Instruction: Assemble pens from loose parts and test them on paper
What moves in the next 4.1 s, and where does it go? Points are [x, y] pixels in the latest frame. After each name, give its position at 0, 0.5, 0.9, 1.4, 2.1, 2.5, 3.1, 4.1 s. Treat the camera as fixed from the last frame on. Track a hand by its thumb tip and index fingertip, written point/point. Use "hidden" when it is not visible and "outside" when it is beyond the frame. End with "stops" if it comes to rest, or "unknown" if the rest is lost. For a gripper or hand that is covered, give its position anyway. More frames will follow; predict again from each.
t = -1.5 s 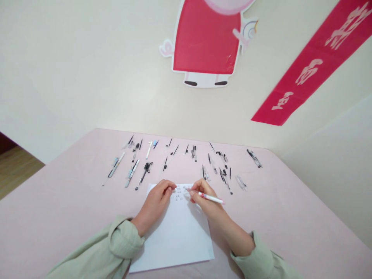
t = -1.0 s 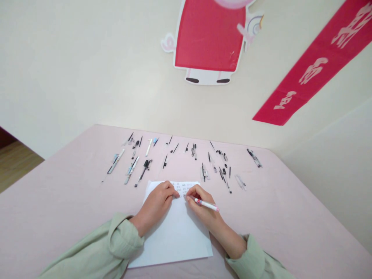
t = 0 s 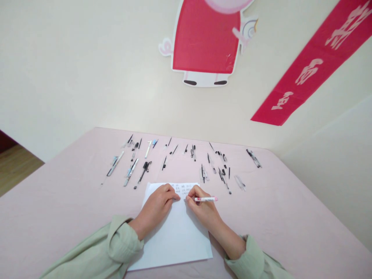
white and pink pen: [202, 199] [202, 199] [203, 199] [202, 199] [202, 200] [202, 199] [204, 199] [199, 190]
left hand: [170, 199]/[180, 202] [170, 200]/[181, 201] [170, 200]/[180, 201] [170, 200]/[181, 201] [170, 199]/[180, 202] [170, 200]/[180, 201] [170, 199]/[180, 202] [180, 199]/[182, 201]
right hand: [189, 198]/[191, 201] [189, 198]/[191, 200] [189, 199]/[191, 201] [190, 197]/[191, 201] [190, 199]/[191, 202] [190, 199]/[192, 202] [191, 199]/[193, 202] [195, 189]/[186, 192]

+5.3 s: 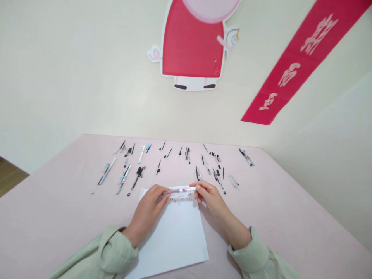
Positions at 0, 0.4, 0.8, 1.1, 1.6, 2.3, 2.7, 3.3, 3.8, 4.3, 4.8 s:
white and pink pen: [184, 190] [208, 184] [269, 173] [261, 163] [252, 156] stops
black ink refill: [197, 174] [197, 174] [197, 174] [197, 174] [197, 174] [197, 174] [197, 174] [193, 168] [192, 171] [192, 172] [170, 179]
left hand: [171, 194]/[173, 194] [172, 194]/[173, 186] [172, 194]/[174, 192] [173, 194]/[175, 196] [174, 193]/[176, 198] [174, 194]/[176, 200] [173, 195]/[176, 201] [173, 196]/[176, 201] [173, 196]/[176, 201] [173, 196]/[176, 201] [172, 191]/[176, 192]
right hand: [197, 184]/[192, 187] [217, 192]/[213, 193] [273, 181]/[271, 181] [266, 172]/[263, 170] [258, 164]/[255, 162] [249, 163]/[247, 160] [197, 177]/[199, 171] [198, 175]/[196, 168] [205, 173]/[200, 171] [199, 179]/[198, 180] [183, 189]/[183, 189]

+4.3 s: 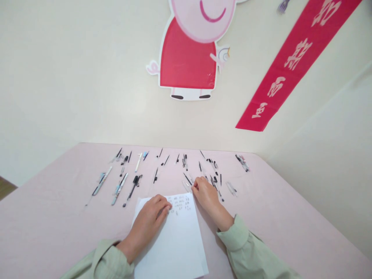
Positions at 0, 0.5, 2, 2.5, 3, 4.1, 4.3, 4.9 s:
black ink refill: [188, 180] [166, 188] [159, 197] [159, 198] [160, 198] [171, 203] [171, 205] [165, 196]
left hand: [169, 206]/[172, 211] [168, 201]/[172, 202] [167, 199]/[170, 205] [166, 199]/[170, 205] [167, 199]/[170, 206] [171, 207]/[159, 220] [172, 208]/[161, 224] [168, 200]/[168, 216]
right hand: [195, 188]/[194, 189] [179, 198]/[179, 199] [196, 186]/[194, 188] [196, 182]/[192, 179] [195, 185]/[192, 183] [179, 197]/[181, 195] [177, 200]/[179, 198] [195, 185]/[191, 183]

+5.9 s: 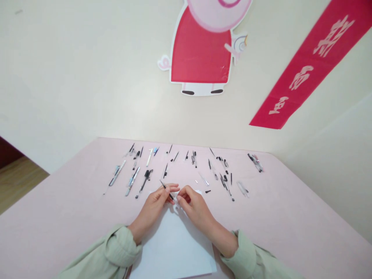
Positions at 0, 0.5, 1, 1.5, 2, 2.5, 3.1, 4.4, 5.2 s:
black ink refill: [167, 191] [173, 181] [181, 191] [179, 194] [174, 193] [171, 190] [172, 192] stops
clear pen barrel: [176, 198] [179, 196] [185, 198] [181, 201] [169, 190] [166, 188] [167, 188] stops
small black pen part: [208, 191] [208, 191] [208, 191] [208, 191] [208, 191] hidden hidden [179, 192] [179, 192]
left hand: [171, 188]/[180, 191] [166, 184]/[173, 181] [164, 184]/[168, 179] [173, 192]/[177, 188] [176, 191]/[174, 189] [173, 189]/[173, 190] [174, 187]/[176, 191] [177, 194]/[177, 193] [178, 194]/[177, 194]
right hand: [178, 199]/[178, 200] [182, 198]/[183, 202] [196, 201]/[196, 205] [192, 202]/[191, 206] [189, 201]/[188, 206] [195, 194]/[194, 197] [211, 191]/[208, 192] [193, 184]/[190, 182] [186, 191]/[181, 191]

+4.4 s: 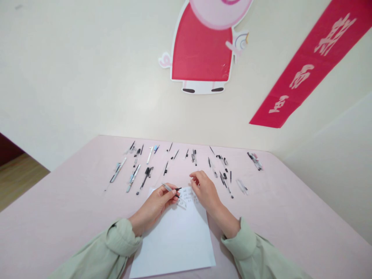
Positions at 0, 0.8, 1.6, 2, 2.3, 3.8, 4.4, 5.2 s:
thin white pen tube: [203, 176] [203, 176] [203, 176] [203, 176] [203, 176] [193, 180] [192, 184] [189, 190]
right hand: [193, 181]/[190, 179] [186, 187]/[182, 188] [184, 192]/[181, 193] [183, 191]/[181, 193] [183, 190]/[181, 192] [196, 182]/[195, 180] [191, 187]/[189, 186] [185, 192]/[183, 192]

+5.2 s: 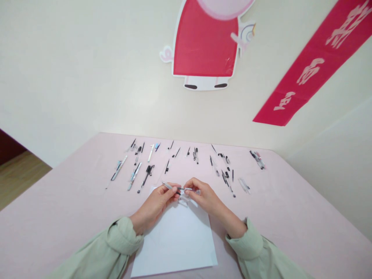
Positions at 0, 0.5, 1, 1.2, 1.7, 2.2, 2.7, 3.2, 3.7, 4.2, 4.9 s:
small black pen part: [182, 188] [192, 182] [192, 187] [191, 187] [178, 187] [178, 188] [178, 188] [192, 188] [191, 188] [191, 189] hidden
thin white pen tube: [191, 189] [200, 184] [199, 188] [199, 188] [187, 190] [188, 190] [187, 191] [184, 186] [183, 186] [184, 186] [185, 189]
left hand: [178, 188]/[180, 187] [169, 182]/[173, 181] [169, 182]/[173, 181] [169, 182]/[173, 181] [172, 184]/[178, 183] [172, 183]/[178, 182] [173, 182]/[178, 182] [172, 182]/[177, 183] [172, 182]/[177, 183] [171, 182]/[177, 183] [165, 178]/[175, 178]
right hand: [187, 192]/[184, 191] [196, 187]/[197, 187] [196, 192]/[196, 191] [196, 192]/[196, 191] [189, 194]/[188, 193] [187, 193]/[186, 193] [186, 194]/[185, 194] [187, 192]/[186, 184] [189, 186]/[187, 190] [187, 190]/[184, 188] [189, 187]/[189, 196]

